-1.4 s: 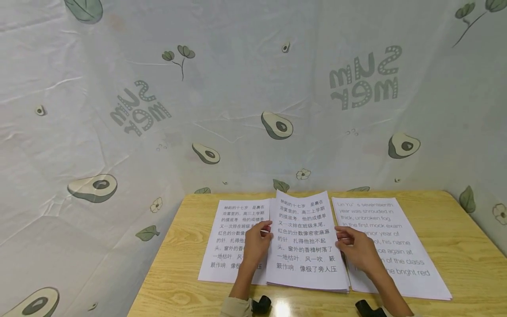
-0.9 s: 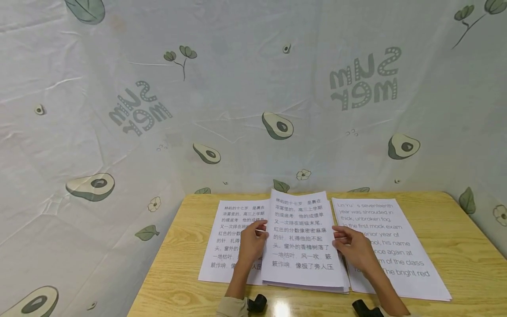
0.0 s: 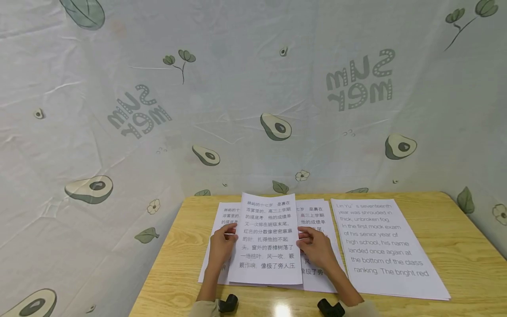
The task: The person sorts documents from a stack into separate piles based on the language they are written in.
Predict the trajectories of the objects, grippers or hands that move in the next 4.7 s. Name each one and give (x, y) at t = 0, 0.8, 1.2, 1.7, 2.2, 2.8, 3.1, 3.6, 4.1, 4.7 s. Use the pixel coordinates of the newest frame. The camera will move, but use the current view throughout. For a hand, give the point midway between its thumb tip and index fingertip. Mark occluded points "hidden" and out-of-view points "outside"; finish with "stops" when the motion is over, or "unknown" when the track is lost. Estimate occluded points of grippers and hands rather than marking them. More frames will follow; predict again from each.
white sheet with Chinese text: (267, 238) (244, 237) (238, 237) (231, 237) (230, 233) stops
left hand: (242, 230) (220, 233) (213, 234) (209, 235) (209, 233) (243, 228) (258, 227) (273, 228) (276, 230) (278, 232)
right hand: (302, 235) (278, 236) (269, 237) (265, 239) (264, 238) (290, 235) (312, 232) (341, 234) (342, 237) (339, 239)

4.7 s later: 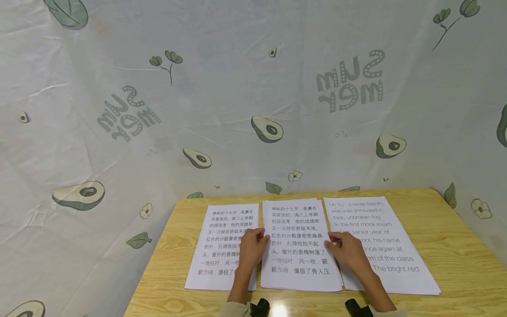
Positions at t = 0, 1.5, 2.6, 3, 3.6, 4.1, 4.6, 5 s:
white sheet with Chinese text: (297, 242) (296, 240) (263, 242) (250, 243) (233, 244) (229, 244) stops
left hand: (272, 233) (270, 233) (238, 235) (224, 236) (209, 237) (204, 239) (204, 236) (217, 232)
right hand: (332, 238) (333, 233) (298, 235) (284, 238) (267, 239) (262, 239) (263, 237) (272, 236)

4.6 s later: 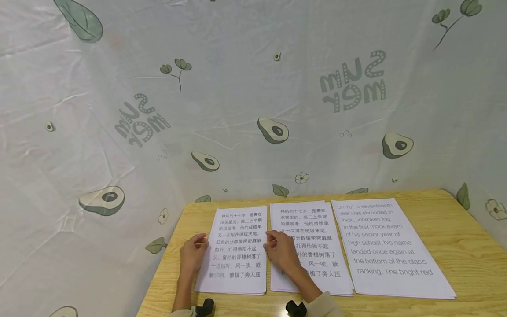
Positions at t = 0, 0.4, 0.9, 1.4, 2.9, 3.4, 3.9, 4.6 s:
white sheet with Chinese text: (307, 246) (307, 246) (307, 246) (307, 246) (301, 238) (302, 237) (304, 236) (296, 236)
left hand: (212, 239) (225, 234) (253, 230) (272, 229) (281, 236) (281, 233) (283, 233) (271, 231)
right hand: (270, 239) (280, 238) (310, 237) (336, 235) (340, 239) (340, 237) (339, 236) (334, 235)

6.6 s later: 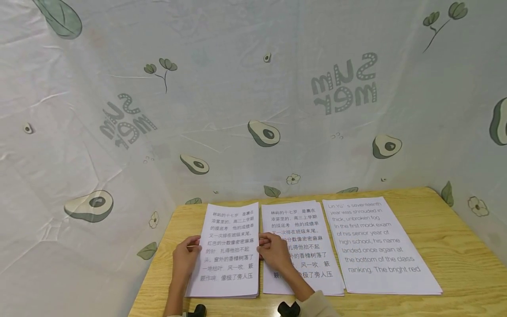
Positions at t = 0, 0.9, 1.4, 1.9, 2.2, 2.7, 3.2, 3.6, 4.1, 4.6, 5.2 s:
white sheet with Chinese text: (229, 249) (233, 264) stops
left hand: (204, 242) (202, 241) (220, 237) (247, 234) (260, 234) (269, 235) (272, 240) (272, 241) (273, 242) (273, 237) (272, 238)
right hand: (263, 242) (263, 242) (277, 240) (305, 236) (318, 234) (333, 236) stops

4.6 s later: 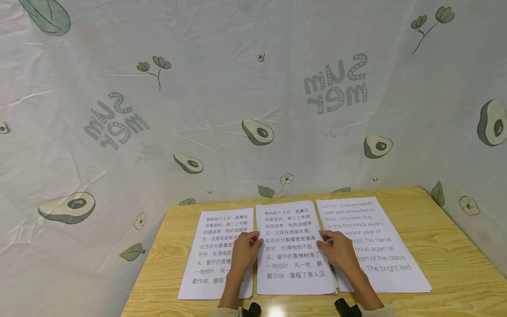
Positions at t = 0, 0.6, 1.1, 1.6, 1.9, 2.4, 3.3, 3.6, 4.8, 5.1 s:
white sheet with Chinese text: (291, 245) (290, 244) (289, 243) (290, 243) (285, 243) (267, 246) (241, 249) (232, 250) (221, 252) (220, 252)
left hand: (266, 237) (266, 238) (264, 236) (263, 236) (258, 236) (242, 239) (217, 241) (208, 243) (195, 244) (206, 240)
right hand: (324, 237) (323, 237) (324, 236) (325, 235) (320, 236) (302, 237) (276, 241) (266, 242) (258, 244) (265, 241)

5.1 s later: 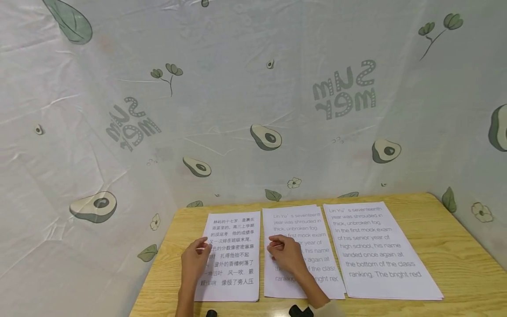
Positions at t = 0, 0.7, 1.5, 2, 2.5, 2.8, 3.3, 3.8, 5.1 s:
left hand: (214, 241) (259, 237) (273, 236) (270, 237) (272, 243) (272, 239) stops
right hand: (273, 244) (308, 235) (334, 239) (333, 242) (331, 243) (331, 243) (330, 241) (330, 241) (336, 235)

